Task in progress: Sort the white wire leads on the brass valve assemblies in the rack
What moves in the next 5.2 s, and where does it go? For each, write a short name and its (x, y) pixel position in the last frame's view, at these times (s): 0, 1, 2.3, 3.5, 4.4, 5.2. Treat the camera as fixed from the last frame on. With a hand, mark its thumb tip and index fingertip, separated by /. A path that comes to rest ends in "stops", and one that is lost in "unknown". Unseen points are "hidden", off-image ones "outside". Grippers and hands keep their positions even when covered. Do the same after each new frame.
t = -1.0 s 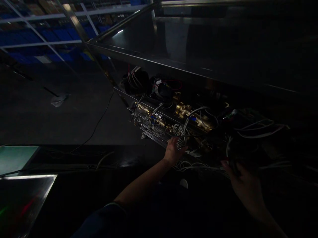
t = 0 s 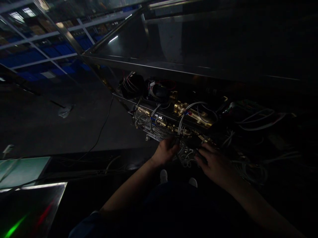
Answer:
dark wire cutters: (200, 155) (197, 150) (194, 156) (143, 147) (166, 120) (149, 136)
white wire lead: (185, 149) (179, 159) (165, 147) hidden hidden hidden
white wire lead: hidden (155, 133) (152, 133) (148, 135) (152, 163) (165, 150)
white wire lead: hidden hidden (138, 118) (138, 118) (138, 118) (132, 127)
left hand: (179, 143)/(179, 145) (176, 147)/(178, 149) (152, 135)/(152, 135) (146, 143)/(145, 144) (139, 167)/(138, 157) (135, 130)/(142, 129)
right hand: (196, 155)/(194, 154) (189, 150)/(191, 154) (184, 151)/(190, 153) (140, 149)/(143, 150) (159, 125)/(164, 126) (141, 137)/(145, 142)

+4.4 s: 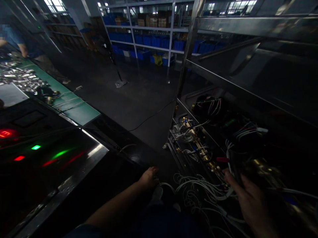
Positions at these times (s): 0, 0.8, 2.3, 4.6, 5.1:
dark wire cutters: (235, 171) (214, 179) (201, 169) (212, 157) (181, 145)
white wire lead: (171, 187) (192, 185) (192, 185) (192, 185) hidden
white wire lead: (188, 136) (190, 150) (186, 147) (177, 165) (177, 165)
left hand: (158, 180)/(162, 169) (192, 154)/(194, 155) (199, 160)/(193, 157) unknown
right hand: (225, 171)/(223, 172) (205, 174)/(200, 179) (202, 168)/(202, 180) (204, 153)/(201, 154) (177, 143)/(177, 146)

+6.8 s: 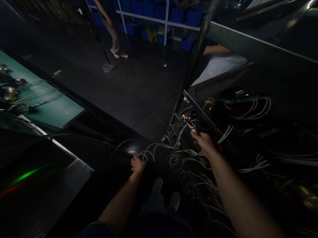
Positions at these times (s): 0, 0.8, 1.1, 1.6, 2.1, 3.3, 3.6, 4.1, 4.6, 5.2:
dark wire cutters: (197, 131) (208, 207) (215, 198) (218, 184) (215, 178) (214, 175) (214, 175) (216, 179) (216, 177) (218, 176)
white wire lead: (147, 153) (177, 146) hidden hidden hidden hidden hidden hidden hidden hidden
white wire lead: hidden (186, 154) (198, 176) (203, 174) (203, 172) (198, 169) (198, 170) (199, 176) stops
left hand: (150, 159)/(147, 153) (195, 161)/(195, 157) (199, 166)/(196, 169) (208, 166)/(204, 171) (206, 163)/(200, 169) (200, 160)/(202, 166) (201, 162)/(204, 165) (205, 163)/(203, 172) (206, 161)/(202, 169) (205, 159)/(205, 166)
right hand: (192, 132)/(192, 133) (201, 201)/(197, 200) (209, 196)/(203, 193) (215, 185)/(215, 184) (220, 181)/(214, 181) (213, 178)/(213, 180) (213, 180)/(214, 182) (210, 180)/(210, 181) (212, 178)/(209, 176) (211, 178)/(206, 176)

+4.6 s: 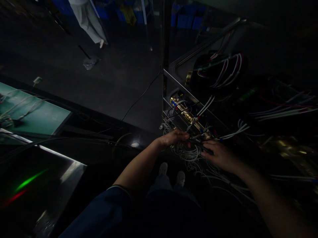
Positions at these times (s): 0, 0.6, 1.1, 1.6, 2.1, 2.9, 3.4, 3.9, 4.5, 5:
dark wire cutters: (205, 149) (205, 148) (205, 147) (202, 147) (204, 149) (207, 148) (218, 150) (201, 137) (201, 138) (221, 196)
white wire lead: (188, 149) (188, 152) (186, 152) (184, 150) (187, 151) (188, 151) (181, 144) (176, 147) (150, 154) (175, 148)
left hand: (191, 136)/(190, 145) (192, 134)/(194, 141) (192, 133)/(193, 142) (190, 132)/(191, 139) (193, 135)/(194, 141) (196, 134)/(197, 139) (189, 133)/(191, 136) (184, 149)/(190, 141) (149, 162)/(146, 159) (200, 164)/(204, 156)
right hand: (201, 151)/(199, 150) (198, 150)/(196, 150) (199, 149)/(201, 154) (195, 150)/(196, 153) (202, 150)/(200, 153) (199, 148)/(198, 150) (206, 148)/(209, 153) (199, 136)/(195, 136) (197, 142)/(193, 140) (216, 195)/(213, 190)

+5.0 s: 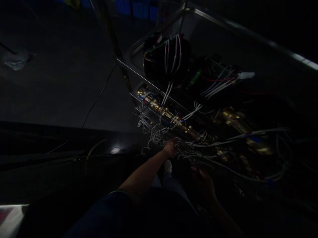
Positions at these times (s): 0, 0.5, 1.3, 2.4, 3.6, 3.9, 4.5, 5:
dark wire cutters: (197, 170) (196, 162) (219, 177) (219, 190) (207, 152) (210, 172) (224, 191) (240, 213)
white wire lead: (179, 147) (181, 157) (181, 159) hidden (163, 161) (143, 155) (156, 143) (156, 143)
white wire lead: hidden hidden hidden hidden hidden hidden (226, 183) outside
left hand: (178, 148)/(180, 141) (184, 154)/(186, 152) (197, 171)/(193, 161) unknown
right hand: (193, 170)/(191, 167) (190, 162)/(193, 157) (218, 179)/(212, 175) (225, 195)/(223, 202) (200, 152)/(197, 153) (206, 172)/(203, 171) (223, 211)/(218, 206) (245, 218)/(236, 223)

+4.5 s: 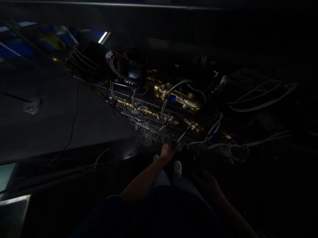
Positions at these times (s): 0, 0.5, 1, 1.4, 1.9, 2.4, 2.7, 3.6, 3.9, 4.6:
dark wire cutters: (181, 155) (187, 166) (188, 168) (191, 165) (199, 138) hidden hidden hidden hidden (239, 173)
white wire lead: (175, 145) (207, 188) (219, 190) (235, 183) (194, 171) (228, 160) stops
white wire lead: (238, 152) (238, 152) (238, 152) (238, 152) (238, 152) (238, 152) (238, 153) (229, 164) (238, 180) (229, 171)
left hand: (177, 147)/(177, 143) (179, 150)/(180, 149) (181, 151)/(180, 149) (179, 150)/(177, 148) (156, 160)/(155, 156) (186, 166)/(189, 159) (225, 159)/(230, 148) (232, 167)/(231, 165) (233, 170)/(227, 167) (231, 163)/(225, 162)
right hand: (193, 174)/(192, 172) (190, 168)/(185, 175) (192, 162)/(187, 169) (190, 161)/(188, 171) (192, 137)/(189, 139) (232, 174)/(232, 170) (244, 159)/(240, 154) unknown

